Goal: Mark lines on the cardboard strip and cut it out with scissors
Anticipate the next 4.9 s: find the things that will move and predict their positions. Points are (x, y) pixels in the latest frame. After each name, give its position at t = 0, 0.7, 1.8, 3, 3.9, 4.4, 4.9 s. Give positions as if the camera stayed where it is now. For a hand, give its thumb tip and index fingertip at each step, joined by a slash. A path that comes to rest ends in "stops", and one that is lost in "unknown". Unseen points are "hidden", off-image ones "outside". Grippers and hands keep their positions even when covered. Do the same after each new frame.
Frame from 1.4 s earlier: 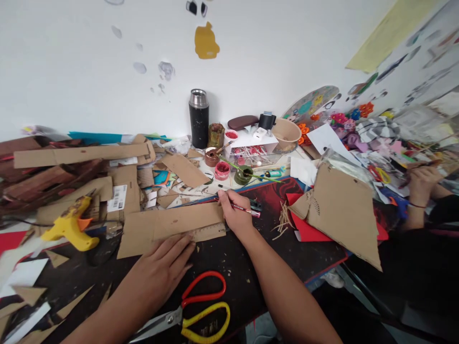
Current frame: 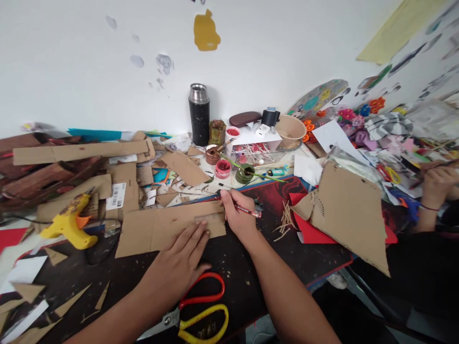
left hand: (209, 260)/(210, 233) (214, 259)/(214, 222) stops

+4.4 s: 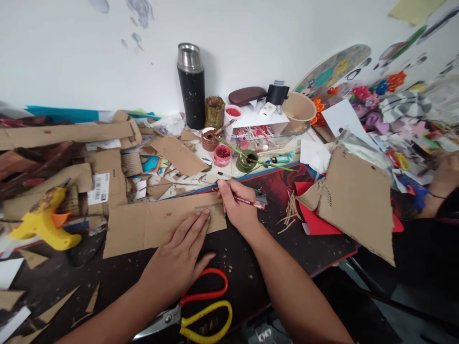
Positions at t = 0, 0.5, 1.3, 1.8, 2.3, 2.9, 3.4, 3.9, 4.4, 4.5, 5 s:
clear plastic ruler: (224, 206) (225, 206) (225, 206) (205, 215) (198, 223) (186, 224) (182, 232) stops
left hand: (212, 249)/(212, 217) (212, 248)/(213, 215) (213, 248)/(213, 214) (201, 241)/(209, 223) (188, 238)/(207, 227) (163, 241)/(183, 228) (135, 236)/(148, 226) (146, 243)/(154, 234) (151, 241)/(150, 237) (153, 241)/(152, 235) (156, 238)/(151, 233)

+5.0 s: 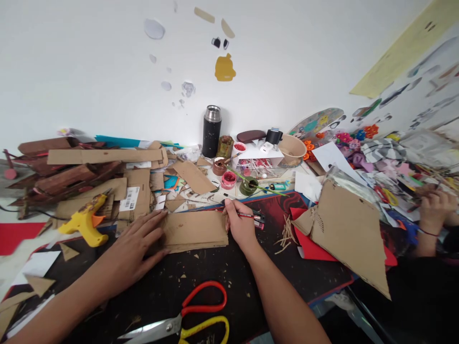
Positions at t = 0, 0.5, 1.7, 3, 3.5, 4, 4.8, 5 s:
wide brown cardboard strip: (179, 232) (179, 232) (174, 240) (171, 245) (169, 241) (169, 236) (153, 235) (152, 249)
clear plastic ruler: (190, 247) (190, 252) (214, 252) (185, 261) (187, 251) (188, 243) (177, 217) (173, 212)
red pencil: (241, 213) (241, 213) (237, 219) (237, 219) (231, 215) (228, 213) (235, 214) (235, 214)
left hand: (166, 247)/(161, 242) (166, 253)/(162, 245) (196, 245)/(196, 240) (163, 251)/(170, 239) (166, 244)/(167, 234) (165, 237)/(165, 232) (149, 220)/(139, 222) (155, 223)/(145, 230)
right hand: (226, 198)/(224, 215) (226, 198)/(224, 215) (221, 204)/(222, 222) (220, 203)/(222, 221) (219, 204)/(220, 216) (218, 205)/(217, 212) (224, 202)/(221, 212) (224, 202)/(221, 212)

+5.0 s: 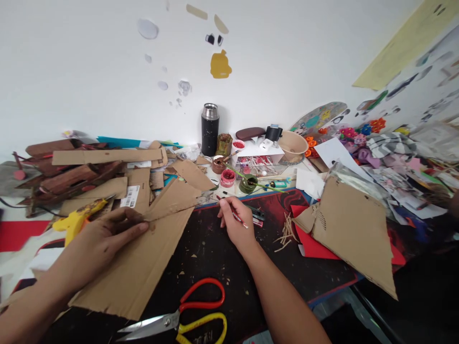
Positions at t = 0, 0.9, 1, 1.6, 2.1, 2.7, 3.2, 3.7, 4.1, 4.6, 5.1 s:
wide brown cardboard strip: (149, 247) (177, 256) stops
clear plastic ruler: (171, 210) (190, 242) (193, 240) (192, 256) (190, 265) (190, 264) (183, 273) (181, 273) (182, 271) (196, 245) (194, 235)
red pencil: (233, 212) (231, 213) (231, 213) (227, 215) (225, 215) (226, 215) (228, 215) (199, 213) (198, 215) (217, 202) (212, 208)
left hand: (152, 221)/(143, 228) (155, 243)/(160, 243) (153, 241)/(164, 237) (150, 243)/(171, 233) (156, 245)/(172, 235) (158, 245)/(173, 234) (167, 245)/(171, 238) (166, 247)/(173, 241) (169, 253)/(176, 238) (165, 242)/(169, 236) (164, 254)/(179, 246)
right hand: (221, 200)/(219, 210) (219, 201)/(218, 213) (219, 201)/(218, 212) (215, 204)/(215, 217) (212, 206)/(214, 219) (212, 206)/(214, 218) (214, 203)/(214, 215) (183, 201)/(188, 218) (180, 205)/(183, 221) (203, 187)/(205, 206) (195, 195)/(198, 213)

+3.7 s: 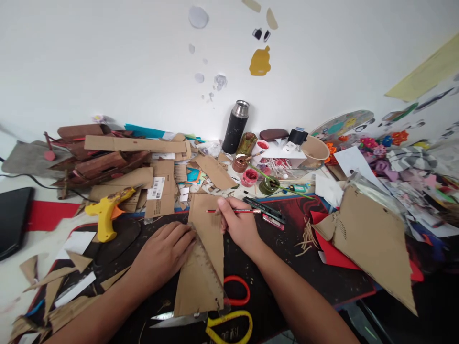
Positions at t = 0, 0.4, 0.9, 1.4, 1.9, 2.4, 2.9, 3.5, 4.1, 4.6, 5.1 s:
clear plastic ruler: (207, 268) (208, 266) (219, 242) (217, 231) (218, 226) stops
red pencil: (229, 211) (225, 213) (248, 202) (241, 207) (243, 209) (241, 210) (240, 212) stops
left hand: (193, 241)/(196, 235) (195, 247)/(200, 233) (192, 236)/(192, 230) (190, 248)/(202, 240) (196, 246)/(205, 231) stops
right hand: (218, 198)/(216, 215) (210, 201)/(208, 217) (237, 186)/(233, 204) (226, 193)/(224, 210) (228, 195)/(225, 212) (227, 197)/(224, 212) (224, 197)/(222, 212) (221, 200)/(219, 213) stops

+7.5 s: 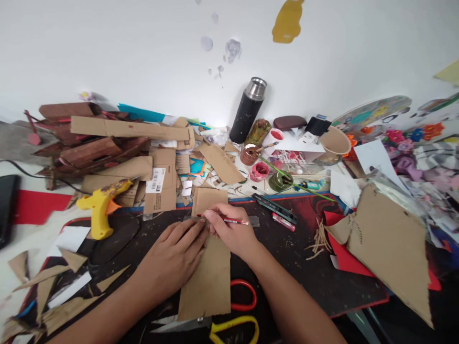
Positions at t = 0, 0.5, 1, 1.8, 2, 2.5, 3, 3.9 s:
red pencil: (224, 220) (220, 221) (220, 221) (242, 216) (252, 213) (252, 211) (248, 204) (247, 204)
left hand: (202, 246)/(209, 230) (203, 246)/(208, 231) (202, 245)/(209, 230) (200, 244)/(209, 227) (200, 244)/(209, 227) (200, 244)/(210, 227) (197, 246)/(208, 234) (186, 237)/(204, 228)
right hand: (204, 212)/(204, 223) (201, 216)/(205, 230) (201, 214)/(208, 229) (223, 205)/(225, 222) (232, 201)/(235, 220) (235, 198)/(237, 215) (236, 194)/(232, 202) (233, 194)/(231, 205)

